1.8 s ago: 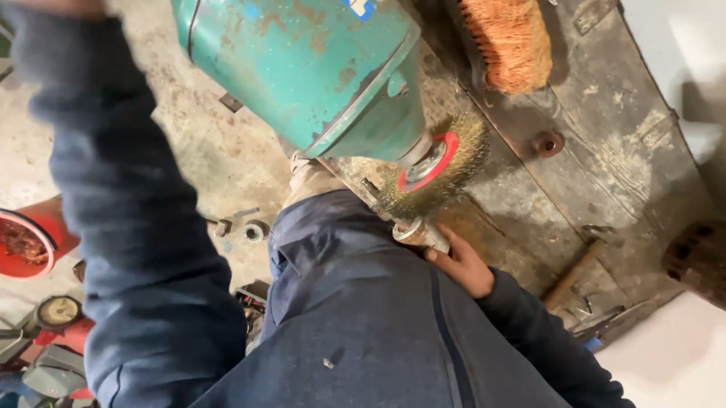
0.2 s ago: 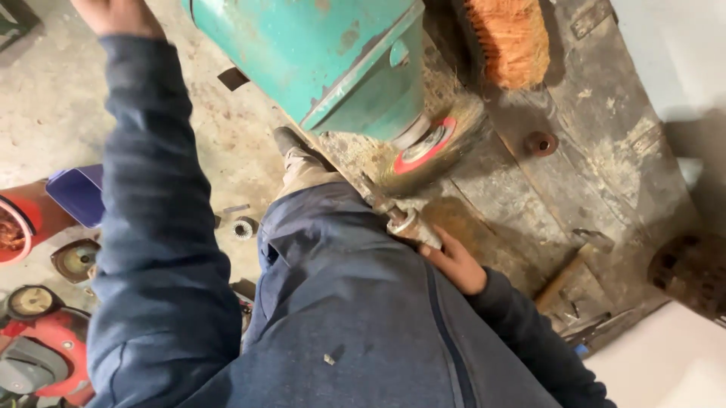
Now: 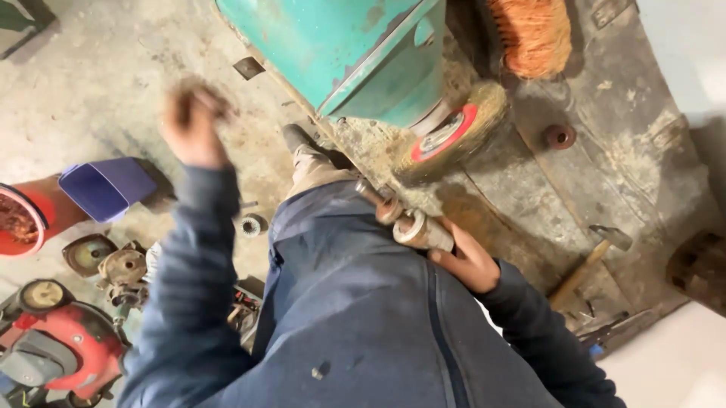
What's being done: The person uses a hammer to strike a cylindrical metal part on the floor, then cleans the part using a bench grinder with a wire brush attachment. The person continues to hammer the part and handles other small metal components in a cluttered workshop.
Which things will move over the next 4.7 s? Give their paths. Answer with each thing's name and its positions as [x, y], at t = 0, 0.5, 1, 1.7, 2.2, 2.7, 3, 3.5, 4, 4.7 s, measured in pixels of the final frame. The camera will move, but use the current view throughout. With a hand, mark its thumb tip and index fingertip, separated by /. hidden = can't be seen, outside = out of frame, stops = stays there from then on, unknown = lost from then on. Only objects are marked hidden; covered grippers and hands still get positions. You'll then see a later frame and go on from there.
metal rotor with shaft: [420, 230] [400, 275] [400, 261] [395, 259] [380, 269] [268, 268] [116, 247] outside outside [156, 195]
rusty ball bearing: [389, 211] [388, 269] [385, 243] [375, 227] [360, 229] [249, 232] [130, 222] outside outside [166, 205]
left hand: [207, 97]/[197, 82] [369, 308]/[381, 260] [372, 285]/[383, 242] [370, 266]/[378, 236] [354, 268]/[370, 232] [234, 257]/[253, 228] [77, 257]/[88, 224] outside [54, 206]/[76, 206] [64, 176]/[73, 173]
right hand: [430, 256]/[420, 218] [424, 298]/[388, 243] [415, 292]/[390, 230] [407, 301]/[401, 228] [401, 317]/[393, 236] [301, 309]/[292, 235] [161, 267]/[150, 206] outside outside [157, 187]/[149, 168]

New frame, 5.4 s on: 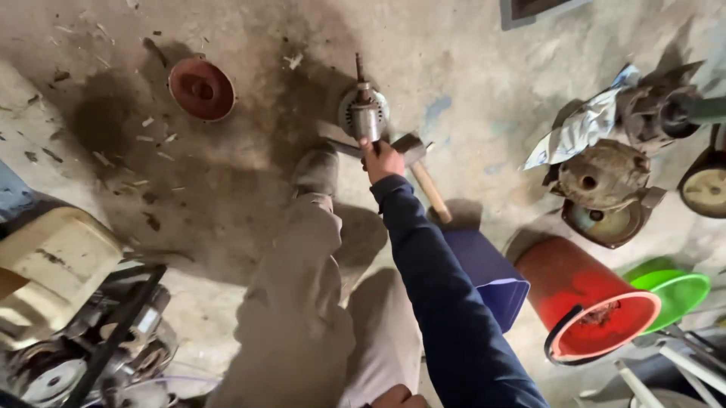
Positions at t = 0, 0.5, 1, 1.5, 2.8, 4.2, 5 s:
metal rotor with shaft: [364, 119] [368, 111] [368, 111] [368, 111] [370, 91] [373, 101] [383, 98]
wooden-handled club hammer: [423, 177] [423, 177] [423, 177] [423, 177] [423, 177] [423, 177] [430, 161]
flat steel chisel: [344, 147] [344, 147] [346, 146] [390, 209] [397, 135] [403, 130] [403, 120]
right hand: [362, 137]/[369, 152] [364, 158]/[378, 140] [360, 173]/[373, 161] [384, 218]/[384, 213] [382, 171]/[382, 168] [394, 153]/[388, 159] [422, 175]/[440, 161]

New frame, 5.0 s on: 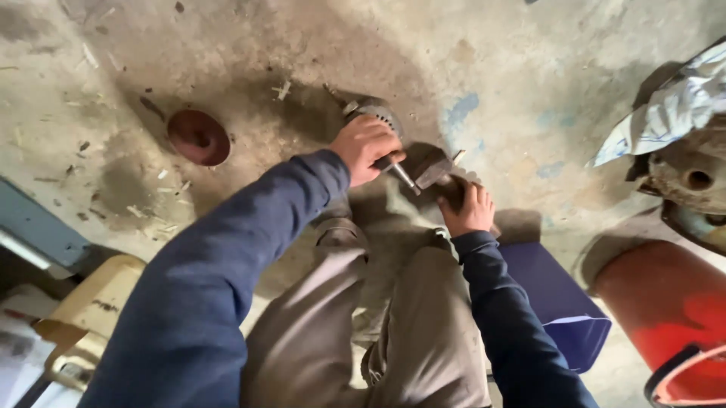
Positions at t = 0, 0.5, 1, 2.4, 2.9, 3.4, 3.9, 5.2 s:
metal rotor with shaft: [370, 134] [374, 141] [398, 131] [395, 132] [397, 141] [398, 139] [396, 138] [406, 138]
wooden-handled club hammer: [448, 186] [448, 188] [441, 189] [420, 213] [420, 213] [442, 208] [459, 207] [488, 223]
flat steel chisel: [391, 159] [408, 159] [409, 130] [393, 164] [394, 159] [405, 158] [399, 161] [401, 167]
rusty ball bearing: [351, 110] [352, 121] [360, 139] [362, 133] [358, 140] [358, 139] [359, 139] [364, 136]
left hand: [404, 156]/[397, 152] [423, 142]/[404, 148] [420, 101]/[411, 113] [421, 140]/[410, 142] [422, 136]/[408, 139] [422, 125]/[406, 141] [417, 127]/[403, 142] [420, 137]/[416, 140]
right hand: [442, 202]/[463, 183] [444, 208]/[464, 197] [435, 206]/[454, 193] [457, 127]/[456, 131] [481, 147]/[475, 140] [442, 232]/[450, 216] [453, 223]/[476, 194] [503, 231]/[503, 220]

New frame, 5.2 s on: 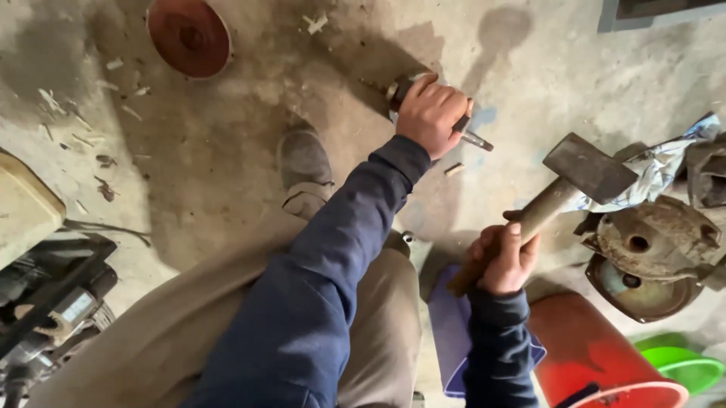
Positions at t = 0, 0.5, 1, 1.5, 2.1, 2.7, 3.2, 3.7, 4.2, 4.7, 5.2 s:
metal rotor with shaft: [429, 113] [423, 105] [420, 106] [421, 109] [416, 107] [416, 107] [368, 105] [405, 107] [396, 107] [378, 100] [379, 112]
wooden-handled club hammer: [552, 201] [503, 181] [478, 163] [634, 285] [503, 227] [467, 225] [459, 222] [448, 207] [435, 163] [492, 161] [468, 146]
flat steel chisel: [461, 122] [454, 120] [457, 113] [454, 113] [450, 209] [371, 183] stops
rusty ball bearing: [394, 93] [389, 86] [389, 88] [386, 89] [374, 87] [374, 87] hidden hidden hidden [396, 97] [392, 103]
left hand: [463, 109]/[462, 109] [464, 96]/[446, 110] [470, 90]/[450, 107] [463, 94]/[452, 107] [490, 201]/[489, 195] [436, 147]/[473, 121] [432, 129]/[413, 119] [422, 135]/[401, 142] [415, 114]/[394, 124] [385, 126]/[405, 95] [375, 133]/[394, 121]
right hand: [515, 226]/[512, 217] [488, 213]/[477, 204] [462, 191]/[457, 180] [600, 270]/[585, 254] [489, 242]/[474, 235] [445, 238]/[434, 237] [432, 242]/[427, 249] [420, 233]/[428, 231] [406, 192]/[429, 179] [445, 188]/[467, 171] [437, 185]/[459, 163]

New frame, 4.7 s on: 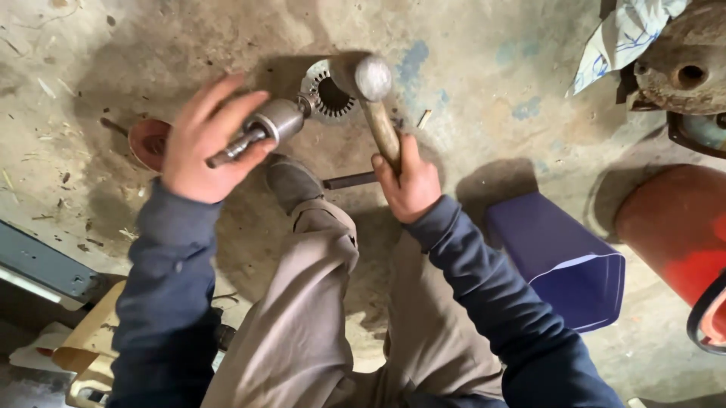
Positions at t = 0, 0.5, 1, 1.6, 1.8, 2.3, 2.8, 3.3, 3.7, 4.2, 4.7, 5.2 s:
metal rotor with shaft: [275, 122] [281, 131] [274, 131] [277, 106] [270, 103] [279, 138] [274, 143] [222, 156] [210, 175] [229, 174] [215, 181] [215, 181]
wooden-handled club hammer: [379, 119] [361, 122] [387, 136] [399, 125] [361, 132] [395, 116] [381, 137] [438, 138] [437, 106] [443, 129] stops
left hand: [270, 146]/[266, 115] [266, 156]/[273, 139] [262, 157]/[263, 147] [263, 99]/[248, 96] [252, 87]/[240, 97] [274, 161]/[279, 140] [271, 171]/[276, 151] [183, 166]/[194, 171] [175, 198]/[187, 195] [196, 199]/[229, 198] [230, 185]/[245, 199] [258, 204]/[257, 207]
right hand: [377, 160]/[392, 132] [368, 160]/[381, 130] [384, 179]/[398, 159] [378, 167]/[391, 137] [362, 163]/[375, 144] [386, 158]/[400, 135] [378, 172]/[389, 153] [429, 167]/[432, 172] [400, 135]/[405, 115] [316, 109]/[312, 96] [429, 207]/[431, 192] [428, 209]/[427, 196]

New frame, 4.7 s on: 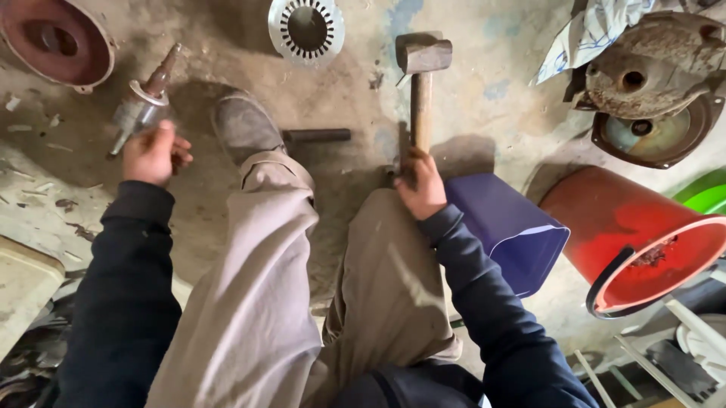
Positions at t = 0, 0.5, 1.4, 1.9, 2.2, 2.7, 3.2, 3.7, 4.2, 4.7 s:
metal rotor with shaft: [142, 108] [142, 108] [142, 108] [142, 108] [148, 113] [151, 105] [185, 160] [231, 249] outside outside
rusty ball bearing: hidden hidden hidden hidden hidden [348, 179] [313, 95] [506, 287] [593, 308] outside
left hand: [164, 122]/[181, 144] [199, 152]/[194, 157] [227, 152]/[222, 150] [239, 157]/[233, 154] [164, 126]/[147, 114] [167, 119]/[129, 92] [195, 161]/[179, 141] [227, 224]/[210, 203] outside outside
right hand: [400, 176]/[403, 161] [393, 181]/[394, 167] [384, 173]/[377, 158] [350, 185]/[350, 169] [353, 193]/[342, 176] [340, 198]/[338, 178] [329, 76]/[295, 74] [498, 236]/[497, 255] outside/[529, 405] unknown

